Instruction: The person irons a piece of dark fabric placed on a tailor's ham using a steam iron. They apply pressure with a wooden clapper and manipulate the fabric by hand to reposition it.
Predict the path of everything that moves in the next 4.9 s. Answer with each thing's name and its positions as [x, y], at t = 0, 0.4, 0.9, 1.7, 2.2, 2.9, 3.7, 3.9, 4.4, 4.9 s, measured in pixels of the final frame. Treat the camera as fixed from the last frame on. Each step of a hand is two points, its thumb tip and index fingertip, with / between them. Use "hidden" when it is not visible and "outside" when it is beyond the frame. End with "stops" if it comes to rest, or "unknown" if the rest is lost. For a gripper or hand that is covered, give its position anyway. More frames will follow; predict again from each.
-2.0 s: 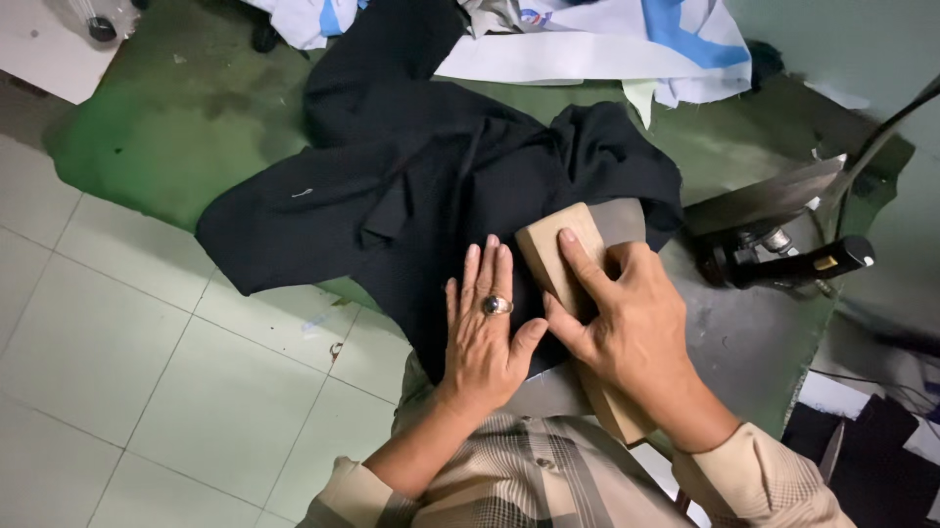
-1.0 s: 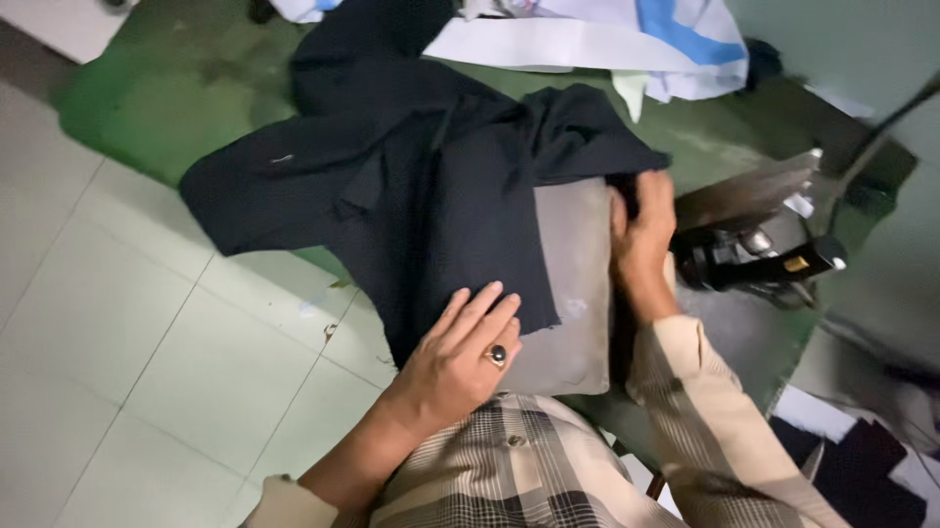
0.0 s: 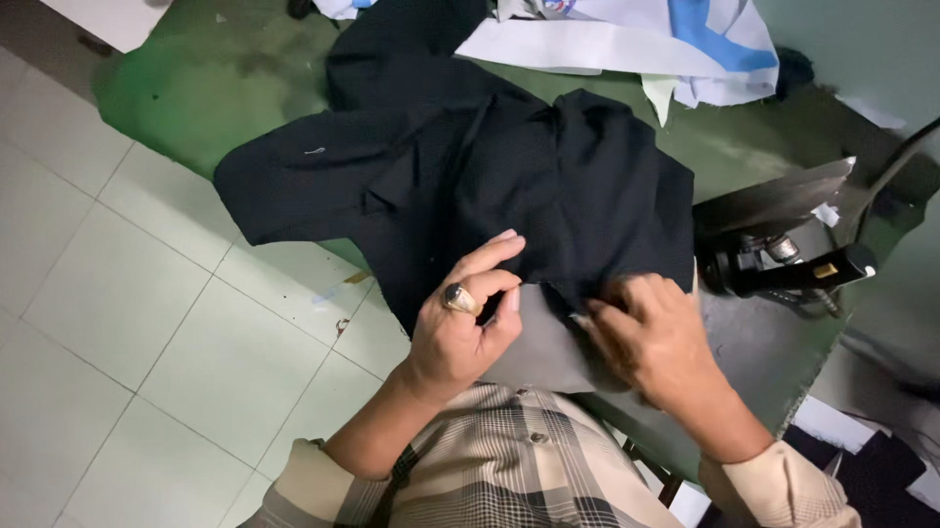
left hand: [515, 286]/[519, 283] [556, 321]/[548, 309] [584, 347]/[604, 263] [601, 329]/[597, 256] [589, 334]/[588, 329] [539, 198]/[563, 191] [562, 154]/[550, 153] [560, 146]/[550, 151] [542, 159]/[549, 152] [568, 221]/[568, 189]
right hand: [585, 313]/[593, 313] [613, 359]/[597, 344] [673, 324]/[688, 239] [597, 210]/[590, 162] [602, 256]/[597, 224] [567, 211]/[573, 210] [512, 296]/[540, 226] [531, 277]/[547, 229] [573, 169]/[581, 174] [593, 155]/[595, 149]

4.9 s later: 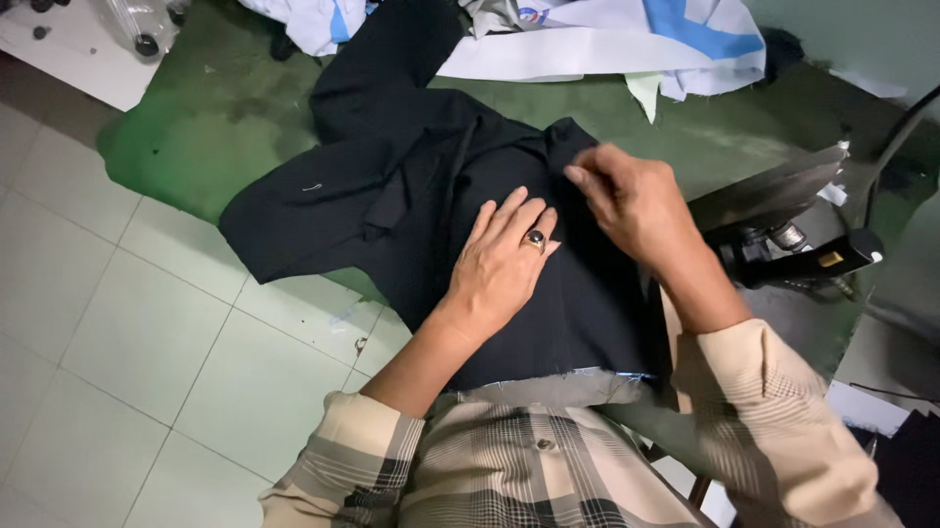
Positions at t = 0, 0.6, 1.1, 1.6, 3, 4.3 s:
dark fabric garment: [455, 198] [457, 199] [463, 204] [462, 204] [469, 188] [473, 210]
left hand: [556, 242]/[553, 210] [551, 243]/[544, 227] [552, 214]/[544, 210] [563, 246]/[553, 210] [568, 245]/[531, 194] [564, 237]/[556, 185]
right hand: [574, 174]/[576, 168] [570, 210]/[576, 198] [566, 220]/[570, 197] [575, 188]/[572, 182] [655, 172]/[661, 186] [557, 246]/[576, 188]

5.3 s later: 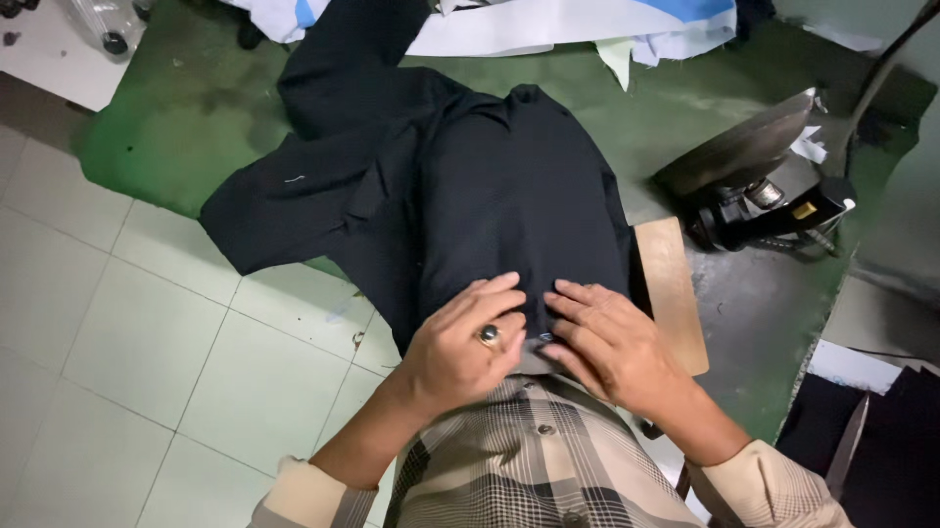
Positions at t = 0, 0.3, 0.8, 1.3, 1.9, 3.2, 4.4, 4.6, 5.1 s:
steam iron with black handle: [750, 182] [750, 182] [750, 182] [750, 182] [750, 182] [597, 167] [579, 165] [626, 164] [610, 159]
left hand: [530, 335]/[528, 323] [524, 337]/[519, 323] [543, 361]/[543, 292] [571, 331]/[548, 284] [513, 192]/[489, 143] [521, 219]/[462, 143] [472, 225]/[386, 165] [498, 210]/[436, 135] [504, 200]/[441, 125]
right hand: [544, 350]/[551, 329] [564, 342]/[565, 329] [560, 374]/[540, 314] [538, 249]/[530, 197] [534, 195]/[548, 137] [561, 159]/[645, 150] [549, 152]/[638, 133] [601, 139]/[698, 129] [581, 158]/[659, 139]

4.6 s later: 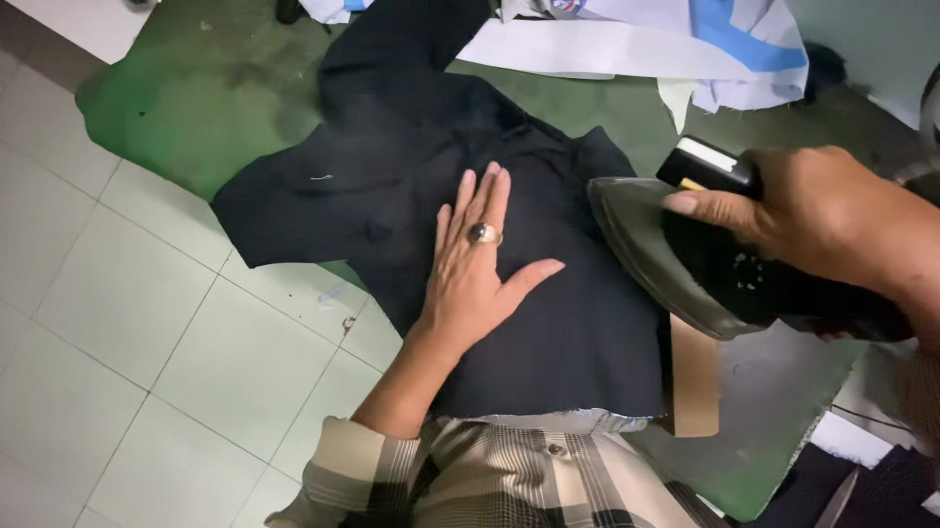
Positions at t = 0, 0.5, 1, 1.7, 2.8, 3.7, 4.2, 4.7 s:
steam iron with black handle: [705, 242] [692, 228] [677, 247] [704, 296] [708, 421] [637, 298] [635, 404] [800, 385]
left hand: [556, 264]/[504, 175] [562, 252]/[509, 163] [548, 355]/[524, 300] [586, 455]/[597, 414] [512, 391]/[511, 358] [606, 452]/[598, 392] [488, 523]/[476, 453] [524, 407]/[503, 336]
right hand: [680, 208]/[793, 222] [655, 224]/[743, 219] [640, 240]/[725, 235] [679, 269]/[764, 249] [682, 488]/[725, 436] [562, 248]/[675, 236] [577, 454]/[640, 425] [800, 365]/[778, 320]

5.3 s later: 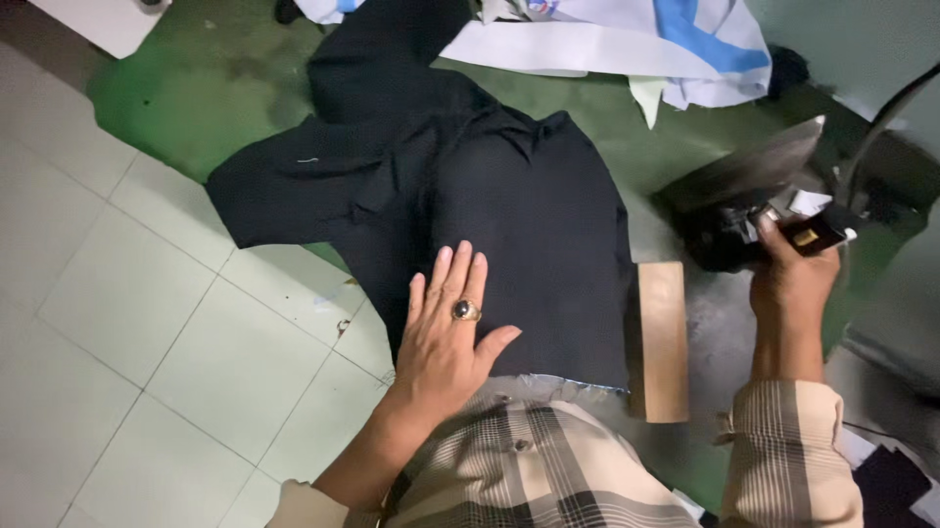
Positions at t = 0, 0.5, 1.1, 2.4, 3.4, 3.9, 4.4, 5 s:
dark fabric garment: [455, 188] [455, 188] [455, 188] [455, 188] [456, 184] [458, 177] [459, 175] [463, 170]
wooden clapper block: [662, 342] [641, 335] [438, 232] [534, 296] [676, 349] stops
left hand: [515, 329]/[482, 258] [496, 306]/[462, 236] [472, 279]/[460, 205] [505, 298]/[490, 215] [431, 369]/[409, 307] [397, 285]/[386, 246] [404, 350]/[392, 285] [439, 178]/[445, 187]
right hand: [758, 221]/[789, 204] [644, 317]/[690, 280] [487, 233]/[529, 168] [516, 291]/[558, 222] [606, 189]/[624, 166] [643, 103]/[649, 112] [546, 330]/[563, 247] [514, 312]/[545, 227]

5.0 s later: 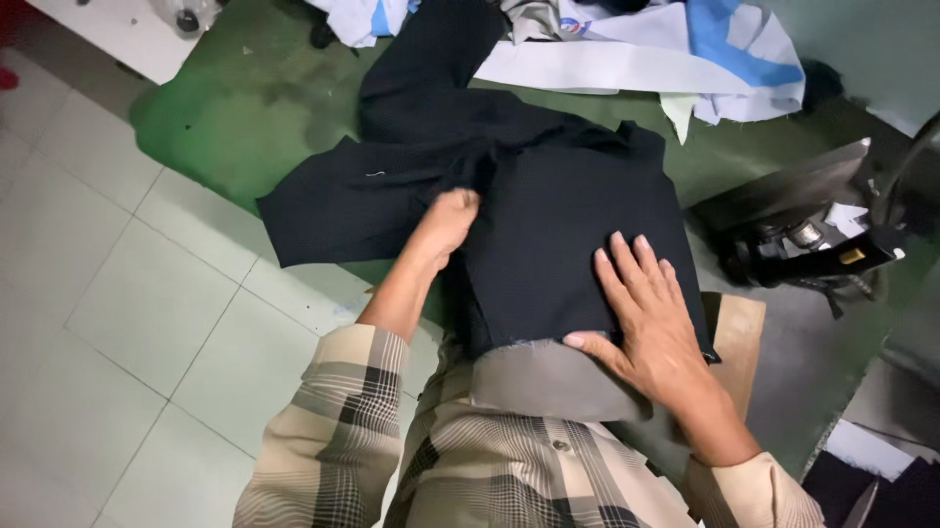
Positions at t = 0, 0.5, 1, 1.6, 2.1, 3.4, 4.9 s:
dark fabric garment: [499, 191] [506, 158] [502, 149] [509, 155] [510, 187] [520, 197] [520, 197]
steam iron with black handle: [790, 223] [790, 223] [790, 223] [790, 223] [790, 223] [790, 223] [781, 263]
left hand: [476, 199]/[481, 208] [461, 199]/[499, 162] [462, 202]/[481, 186] [427, 236]/[425, 223] [474, 289]/[497, 259] [524, 267]/[525, 226] [573, 351]/[543, 277]
right hand: [567, 339]/[597, 255] [657, 315]/[665, 267] [689, 256]/[686, 192] [685, 259]/[664, 220] [677, 318]/[688, 248] [593, 342]/[612, 276] [793, 236]/[813, 218]

